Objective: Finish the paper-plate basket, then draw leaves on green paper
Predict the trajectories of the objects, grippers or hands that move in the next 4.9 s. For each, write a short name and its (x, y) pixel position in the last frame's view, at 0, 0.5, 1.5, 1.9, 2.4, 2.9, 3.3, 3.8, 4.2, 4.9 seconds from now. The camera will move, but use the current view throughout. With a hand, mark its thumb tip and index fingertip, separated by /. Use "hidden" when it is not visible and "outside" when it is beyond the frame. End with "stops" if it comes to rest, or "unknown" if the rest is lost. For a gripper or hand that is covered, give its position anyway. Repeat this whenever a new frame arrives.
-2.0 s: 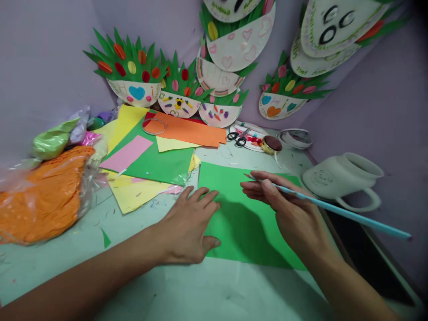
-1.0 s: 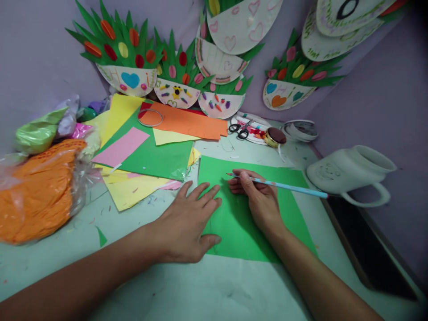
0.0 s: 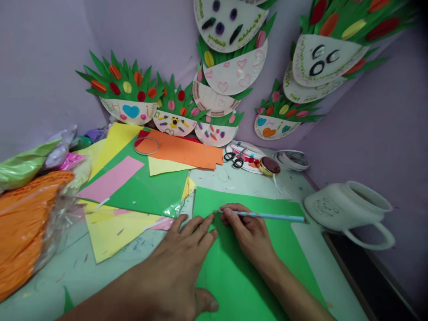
light blue pencil: (259, 215) (259, 216) (261, 220) (267, 231) (272, 244) (278, 265) (283, 282) (289, 305) (291, 309) outside
left hand: (212, 307)/(218, 235) (212, 309)/(218, 236) (217, 312)/(217, 235) (217, 310)/(217, 234) (218, 314)/(217, 236) stops
right hand: (225, 208)/(219, 211) (223, 210)/(218, 211) (224, 216)/(220, 221) (226, 224)/(221, 227) (228, 235)/(223, 239) (229, 251)/(224, 254) (230, 267)/(225, 270) (231, 284)/(224, 287) (231, 287)/(224, 291) (232, 305)/(226, 312)

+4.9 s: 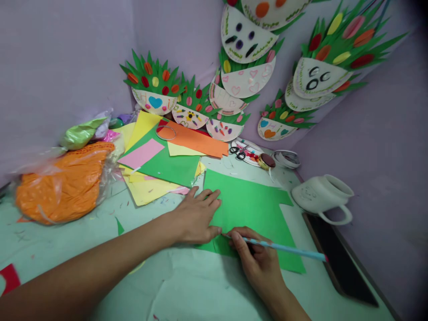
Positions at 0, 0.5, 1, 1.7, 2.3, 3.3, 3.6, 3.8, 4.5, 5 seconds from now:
light blue pencil: (274, 246) (275, 264) (289, 249) (265, 241) (265, 240) (277, 268) (297, 231) (288, 214) (258, 212) (255, 201)
left hand: (222, 232)/(221, 204) (221, 233)/(221, 204) (217, 210)/(218, 210) (216, 214)/(217, 210) (216, 214)/(219, 209) (216, 214)/(219, 209) (221, 232)/(220, 208) (221, 239)/(221, 207) stops
right hand: (233, 235)/(228, 242) (230, 252)/(225, 264) (240, 233)/(234, 236) (223, 225)/(218, 225) (222, 227)/(217, 229) (227, 253)/(223, 265) (251, 218)/(245, 226) (241, 209)/(236, 217) (222, 214)/(218, 229) (221, 204)/(220, 222)

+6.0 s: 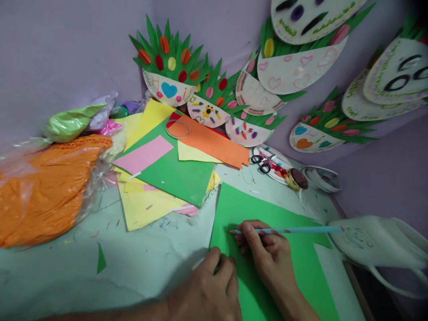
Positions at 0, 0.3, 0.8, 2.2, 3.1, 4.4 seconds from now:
light blue pencil: (286, 230) (285, 223) (284, 216) (298, 253) (275, 293) (280, 295)
left hand: (245, 294)/(232, 283) (242, 287)/(233, 285) (243, 278)/(234, 255) (243, 311)/(241, 249) (224, 292)/(235, 243) (216, 290)/(230, 245)
right hand: (242, 224)/(236, 242) (242, 216)/(237, 230) (242, 208)/(238, 219) (267, 215)/(262, 207) (261, 263)/(257, 243) (260, 264)/(257, 244)

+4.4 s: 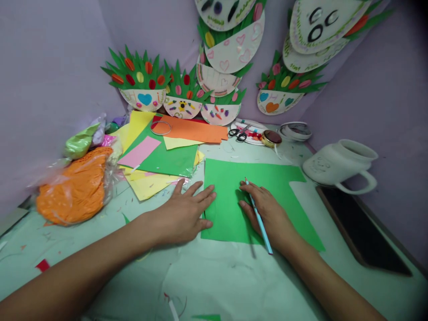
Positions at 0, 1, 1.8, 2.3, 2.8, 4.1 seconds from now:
light blue pencil: (258, 217) (258, 217) (258, 216) (257, 219) (258, 219) (237, 228)
left hand: (209, 222)/(216, 195) (207, 227)/(216, 200) (210, 216)/(216, 205) (211, 221)/(215, 195) unknown
right hand: (242, 202)/(237, 191) (241, 203)/(238, 191) (241, 203)/(238, 191) (241, 202)/(237, 191) (242, 202)/(237, 191) (225, 219)/(216, 217)

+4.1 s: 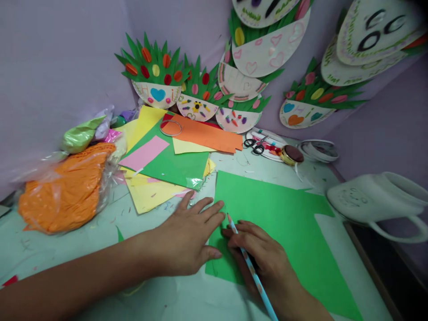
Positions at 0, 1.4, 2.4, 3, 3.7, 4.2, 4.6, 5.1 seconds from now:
light blue pencil: (253, 270) (246, 274) (246, 278) stops
left hand: (221, 254)/(226, 220) (208, 255)/(217, 203) stops
right hand: (237, 251)/(228, 250) (223, 251)/(220, 240) (219, 252)/(216, 240) stops

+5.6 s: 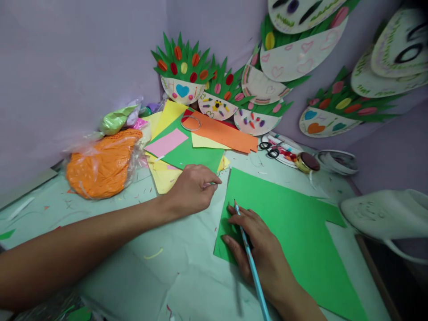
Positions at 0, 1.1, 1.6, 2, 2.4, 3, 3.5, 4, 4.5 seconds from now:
light blue pencil: (251, 261) (380, 243) (289, 184) (282, 183) (278, 183) (271, 181) (272, 180) (275, 178) (286, 180)
left hand: (216, 185)/(224, 186) (224, 234)/(232, 207) (224, 233)/(232, 207) (227, 235)/(231, 208) (229, 212)/(231, 207) (230, 212)/(231, 209) (230, 210)/(230, 209) (230, 210)/(231, 209) (231, 218)/(233, 208)
right hand: (228, 237)/(228, 225) (307, 203)/(289, 199) (254, 172)/(248, 180) (249, 176)/(244, 189) (244, 179)/(243, 198) (239, 180)/(237, 198) (237, 179)/(236, 195) (241, 175)/(238, 190) (250, 173)/(244, 183)

